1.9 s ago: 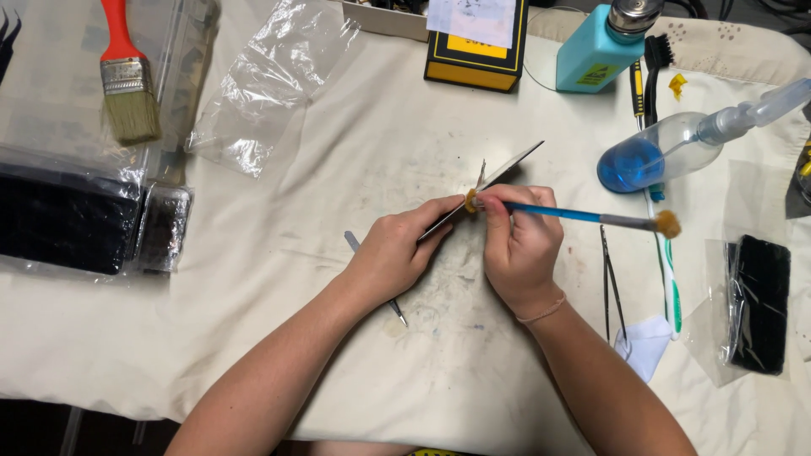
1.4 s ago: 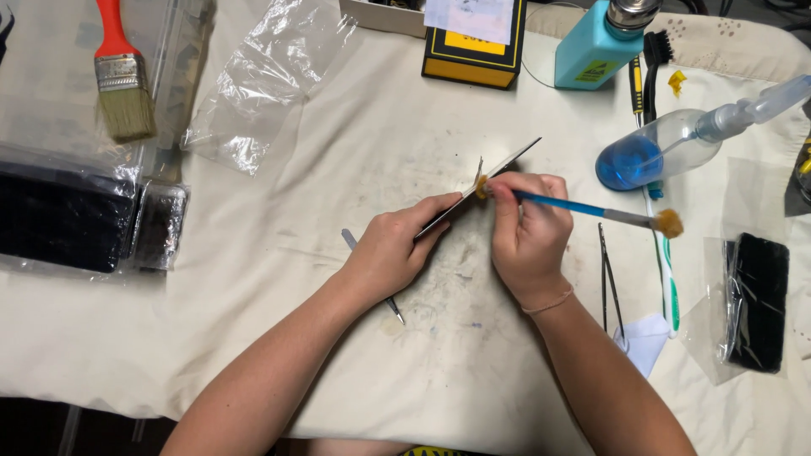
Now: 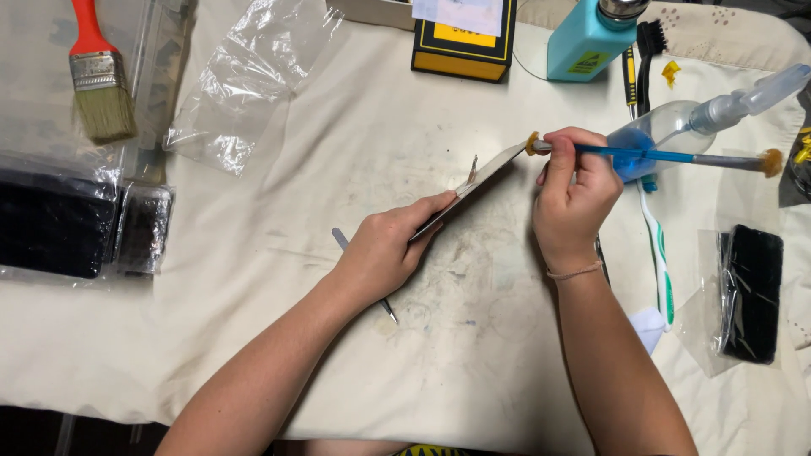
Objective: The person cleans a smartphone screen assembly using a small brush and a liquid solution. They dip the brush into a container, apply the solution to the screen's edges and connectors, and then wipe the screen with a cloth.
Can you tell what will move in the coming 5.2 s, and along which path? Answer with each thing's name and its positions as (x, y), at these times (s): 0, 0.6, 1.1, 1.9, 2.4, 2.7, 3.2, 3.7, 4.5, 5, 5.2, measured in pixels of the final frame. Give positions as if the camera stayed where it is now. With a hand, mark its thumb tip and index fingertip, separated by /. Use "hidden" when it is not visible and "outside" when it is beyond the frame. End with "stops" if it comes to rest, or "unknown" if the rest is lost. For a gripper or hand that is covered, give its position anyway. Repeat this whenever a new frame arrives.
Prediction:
small blue double-ended brush: (651, 155) (647, 163) (622, 177) (569, 209) (554, 216) (536, 229) (502, 259) (516, 245) (592, 191) (614, 180) (620, 180)
left hand: (436, 222)/(454, 200) (436, 222)/(453, 199) (435, 221)/(453, 199) (434, 224)/(446, 181) (434, 226)/(431, 162) (434, 226)/(440, 171) (434, 230)/(449, 197) stops
right hand: (568, 136)/(549, 141) (576, 135)/(554, 136) (545, 151)/(528, 153) (486, 187)/(478, 188) (478, 193)/(468, 197) (462, 205)/(452, 208) (430, 238)/(425, 237) (439, 232)/(430, 229) (514, 173)/(496, 178) (542, 155)/(523, 159) (551, 152)/(533, 153)

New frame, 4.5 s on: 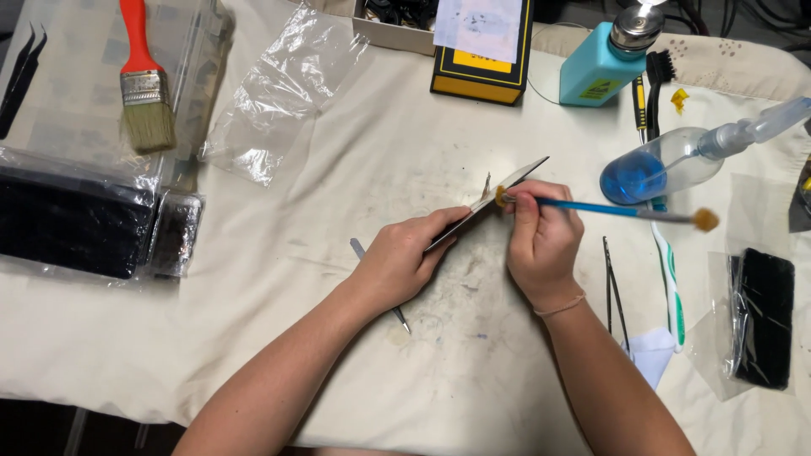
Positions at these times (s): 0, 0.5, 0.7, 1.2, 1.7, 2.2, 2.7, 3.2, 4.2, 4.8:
black smartphone screen assembly: (487, 204) (485, 204) (486, 205) (494, 215) (436, 226) (455, 243) (451, 237) stops
small blue double-ended brush: (603, 209) (625, 199) (630, 199) (654, 213) (669, 242) (680, 258) (658, 304) (609, 333) (600, 348) (588, 356)
left hand: (450, 238)/(468, 211) (451, 238)/(469, 213) (452, 238)/(468, 213) (444, 249)/(470, 215) (420, 229)/(427, 223) (436, 256)/(452, 241) (442, 263)/(461, 243) (441, 256)/(462, 238) (447, 263)/(462, 239) (442, 257)/(464, 240)
right hand: (528, 190)/(510, 194) (555, 173)/(537, 177) (564, 171)/(546, 171) (598, 165)/(578, 158) (604, 184)/(586, 163) (545, 230)/(525, 225) (524, 247)/(507, 239) (486, 271)/(471, 260) (470, 293)/(457, 283) (471, 287)/(459, 278)

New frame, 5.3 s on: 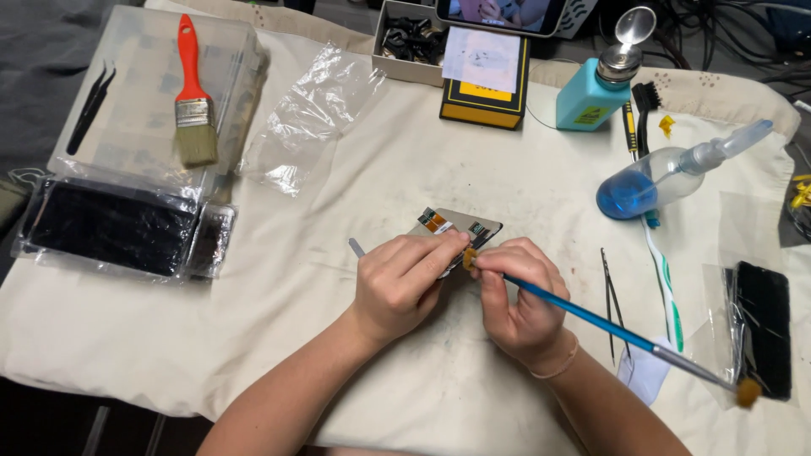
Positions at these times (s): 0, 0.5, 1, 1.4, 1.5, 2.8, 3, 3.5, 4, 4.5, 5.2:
small blue double-ended brush: (598, 320) (634, 279) (638, 280) (633, 285) (619, 296) (574, 345) (574, 347) (582, 333) (632, 285) (626, 294) (593, 322)
right hand: (490, 258)/(482, 255) (519, 238)/(506, 233) (524, 232)/(512, 228) (515, 241)/(503, 238) (512, 244)/(500, 241) (468, 286)/(461, 284) (469, 287)/(461, 284) (474, 277)/(464, 270) (511, 244)/(500, 242) (514, 241)/(503, 238) (479, 271)/(469, 265)

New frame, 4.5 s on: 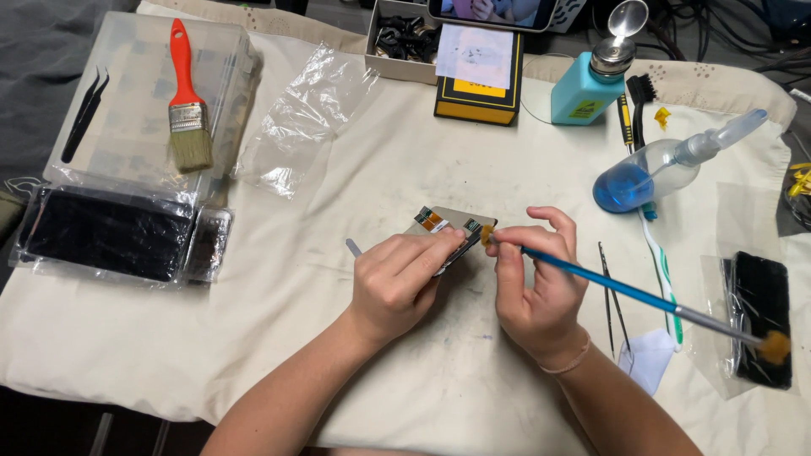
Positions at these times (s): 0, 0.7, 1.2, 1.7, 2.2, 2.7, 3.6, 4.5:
black smartphone screen assembly: (452, 232) (454, 231) (414, 212) (420, 196) (495, 255) (460, 240) stops
small blue double-ended brush: (625, 289) (592, 317) (620, 306) (566, 232) (621, 270) (688, 303) (633, 298) (599, 339)
left hand: (445, 253)/(464, 235) (445, 252)/(464, 236) (409, 220)/(404, 205) (358, 212)/(369, 201) (457, 300)/(470, 228) (434, 257)/(466, 231) (436, 241)/(462, 225) (436, 241)/(465, 221)
right hand: (512, 238)/(501, 235) (477, 269)/(466, 263) (525, 247)/(505, 244) (486, 217)/(521, 213) (518, 230)/(585, 231) (660, 228)/(629, 187) (524, 231)/(499, 241) (494, 272)/(469, 276)

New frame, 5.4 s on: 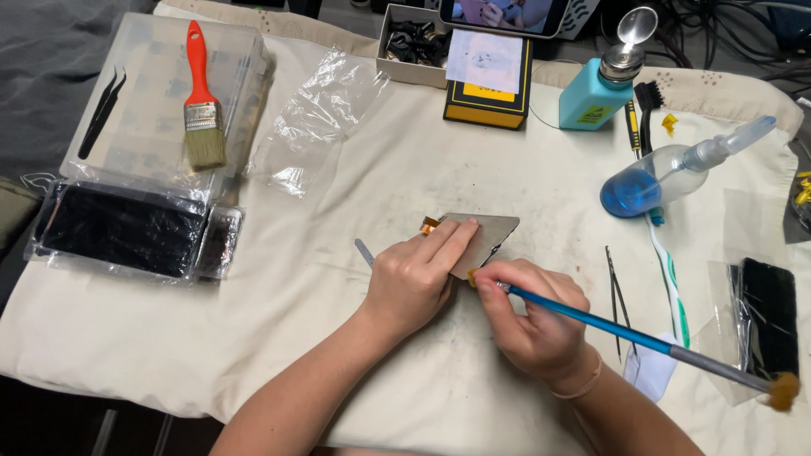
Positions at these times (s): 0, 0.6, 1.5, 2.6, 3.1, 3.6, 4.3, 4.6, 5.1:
small blue double-ended brush: (621, 331) (643, 289) (658, 247) (648, 265) (624, 308) (631, 305) (654, 267) (667, 259) (646, 287)
right hand: (488, 274)/(485, 275) (492, 255)/(487, 258) (521, 229)/(511, 233) (511, 245)/(501, 248) (484, 269)/(479, 268) (489, 262)/(482, 262) (523, 233)/(514, 233) (534, 223)/(523, 224) (521, 235)/(513, 236)

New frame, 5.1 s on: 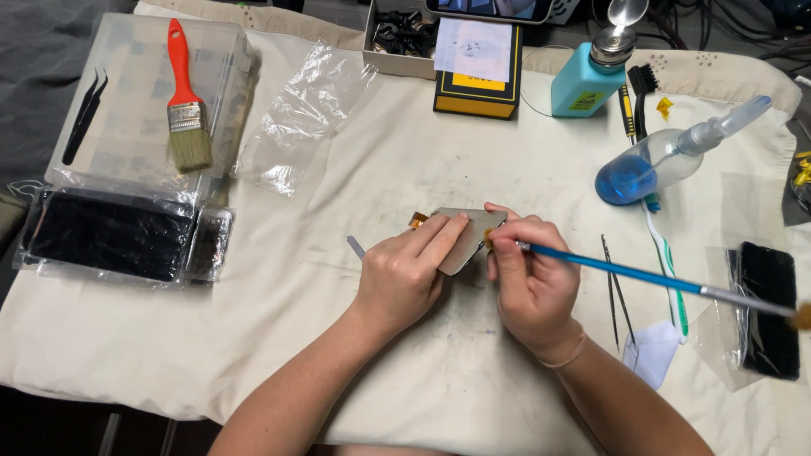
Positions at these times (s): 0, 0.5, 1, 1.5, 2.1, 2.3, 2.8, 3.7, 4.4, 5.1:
black smartphone screen assembly: (460, 237) (459, 236) (459, 235) (411, 193) (415, 215) (436, 239) (455, 251) stops
small blue double-ended brush: (640, 275) (617, 300) (607, 315) (647, 190) (532, 159) (534, 166) stops
clear spray bottle of blue liquid: (659, 162) (659, 162) (659, 162) (659, 162) (659, 162) (659, 162) (659, 162) (543, 394) (542, 381) (360, 169)
left hand: (431, 241)/(464, 218) (433, 241)/(464, 218) (432, 243)/(464, 218) (409, 208)/(415, 205) (409, 204)/(415, 202) (431, 226)/(418, 177) (460, 249)/(430, 164) (367, 176)/(367, 177) (398, 212)/(392, 194) (396, 198)/(350, 158)
right hand: (511, 226)/(503, 228) (480, 257)/(472, 257) (467, 269)/(460, 266) (508, 212)/(509, 222) (515, 186)/(542, 193) (481, 196)/(463, 202) (642, 139)/(808, 141) (524, 329)/(514, 332) (524, 331)/(516, 297) (637, 372)/(675, 381)

